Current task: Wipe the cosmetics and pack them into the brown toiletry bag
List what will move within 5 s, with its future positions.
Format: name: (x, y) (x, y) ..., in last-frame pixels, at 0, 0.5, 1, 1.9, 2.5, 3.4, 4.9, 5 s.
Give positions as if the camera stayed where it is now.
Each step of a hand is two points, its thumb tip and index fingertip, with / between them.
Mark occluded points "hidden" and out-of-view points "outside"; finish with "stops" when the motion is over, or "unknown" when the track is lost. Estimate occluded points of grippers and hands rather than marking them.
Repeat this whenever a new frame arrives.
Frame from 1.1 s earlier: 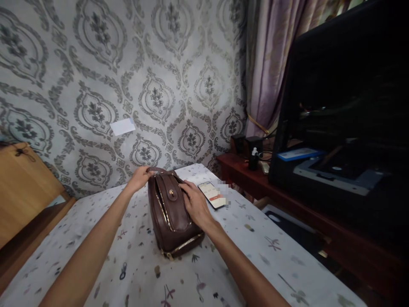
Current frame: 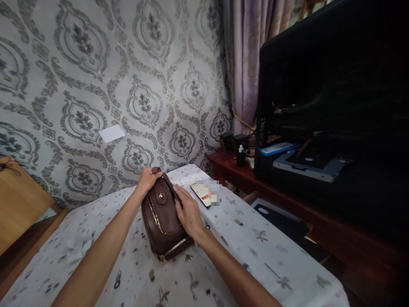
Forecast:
left hand: (162, 173)/(157, 178) (165, 176)/(159, 181) (149, 177)/(146, 180) (141, 178)/(144, 184) (154, 180)/(154, 178) (166, 176)/(159, 181) (150, 185)/(147, 187) (149, 185)/(146, 186)
right hand: (178, 199)/(170, 185) (176, 199)/(168, 185) (174, 202)/(172, 188) (162, 229)/(160, 209) (161, 230)/(168, 201) (172, 217)/(169, 200) (162, 228)/(157, 213) (162, 228)/(156, 213)

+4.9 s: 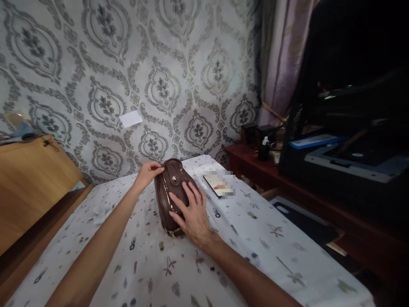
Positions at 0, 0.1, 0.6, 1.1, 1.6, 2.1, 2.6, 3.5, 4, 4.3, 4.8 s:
left hand: (164, 168)/(161, 170) (163, 168)/(161, 169) (161, 166)/(162, 170) (161, 169)/(163, 171) (162, 172)/(164, 175) (167, 171)/(170, 168) (181, 165)/(176, 170) (182, 167)/(179, 171) (185, 170)/(178, 176) (184, 169)/(178, 174) (168, 174)/(166, 174)
right hand: (173, 208)/(169, 194) (173, 208)/(169, 194) (174, 208)/(169, 195) (173, 208)/(169, 195) (172, 208)/(170, 193) (184, 200)/(184, 184) (194, 192)/(191, 180) (183, 196)/(181, 182) (183, 196)/(181, 182) (184, 197)/(182, 182) (174, 206)/(173, 191)

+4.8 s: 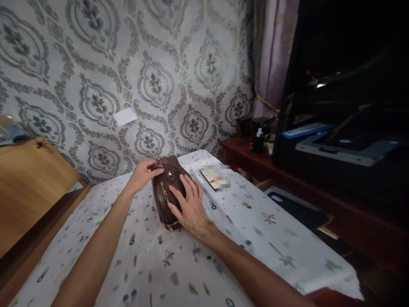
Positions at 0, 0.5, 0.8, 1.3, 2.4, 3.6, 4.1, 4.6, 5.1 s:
left hand: (164, 170)/(162, 170) (157, 169)/(156, 173) (155, 167)/(156, 174) (156, 169)/(156, 178) (178, 165)/(175, 168) (166, 170)/(163, 173) (161, 173)/(157, 181) (162, 176)/(160, 182) (179, 176)/(180, 173)
right hand: (171, 201)/(169, 187) (170, 201)/(165, 191) (169, 202)/(164, 191) (170, 201)/(163, 191) (188, 186)/(189, 175) (177, 194)/(182, 176) (169, 201)/(177, 181) (169, 201)/(176, 181) (189, 192)/(193, 179)

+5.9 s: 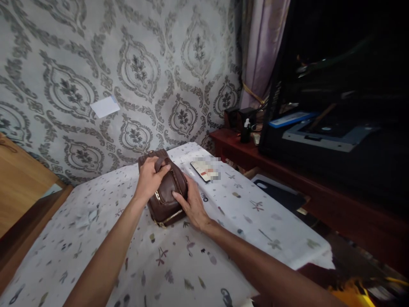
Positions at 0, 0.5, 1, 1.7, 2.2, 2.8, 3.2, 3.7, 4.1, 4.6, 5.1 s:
left hand: (168, 165)/(166, 170) (170, 169)/(166, 176) (161, 173)/(160, 169) (146, 180)/(148, 184) (149, 182)/(150, 187) (162, 187)/(168, 176) (168, 172)/(167, 175) (173, 178)/(172, 180) (173, 187)/(177, 188) (156, 194)/(158, 184) (148, 194)/(154, 193)
right hand: (174, 191)/(181, 173) (174, 191)/(181, 172) (171, 195)/(181, 172) (165, 201)/(181, 171) (165, 200)/(180, 172) (169, 199)/(180, 172) (176, 194)/(180, 173) (175, 193)/(180, 172) (176, 193)/(180, 172) (170, 199)/(180, 172) (167, 201)/(180, 170)

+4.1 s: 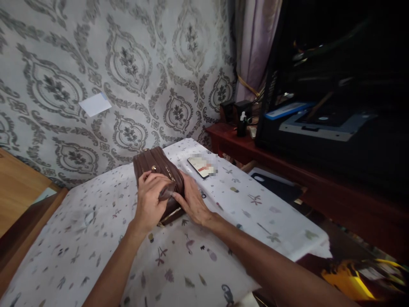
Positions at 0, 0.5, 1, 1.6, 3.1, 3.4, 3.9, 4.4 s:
left hand: (169, 185)/(174, 186) (152, 194)/(154, 183) (143, 194)/(150, 193) (156, 200)/(160, 192) (169, 200)/(178, 195) (157, 200)/(158, 190) (153, 201)/(154, 195) (148, 197)/(153, 194)
right hand: (172, 192)/(176, 169) (167, 198)/(176, 169) (164, 200)/(177, 168) (165, 200)/(176, 169) (174, 198)/(176, 169) (166, 202)/(176, 169) (163, 203)/(176, 169) (172, 190)/(176, 169)

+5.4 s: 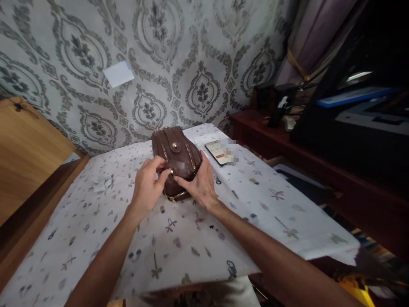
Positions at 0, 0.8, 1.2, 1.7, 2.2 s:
left hand: (167, 168)/(167, 168) (167, 182)/(175, 183) (169, 186)/(176, 187) (170, 189)/(176, 188) (194, 180)/(201, 174)
right hand: (173, 176)/(200, 149) (176, 176)/(198, 149) (176, 177)/(197, 150) (177, 178)/(196, 150) (185, 177)/(197, 150)

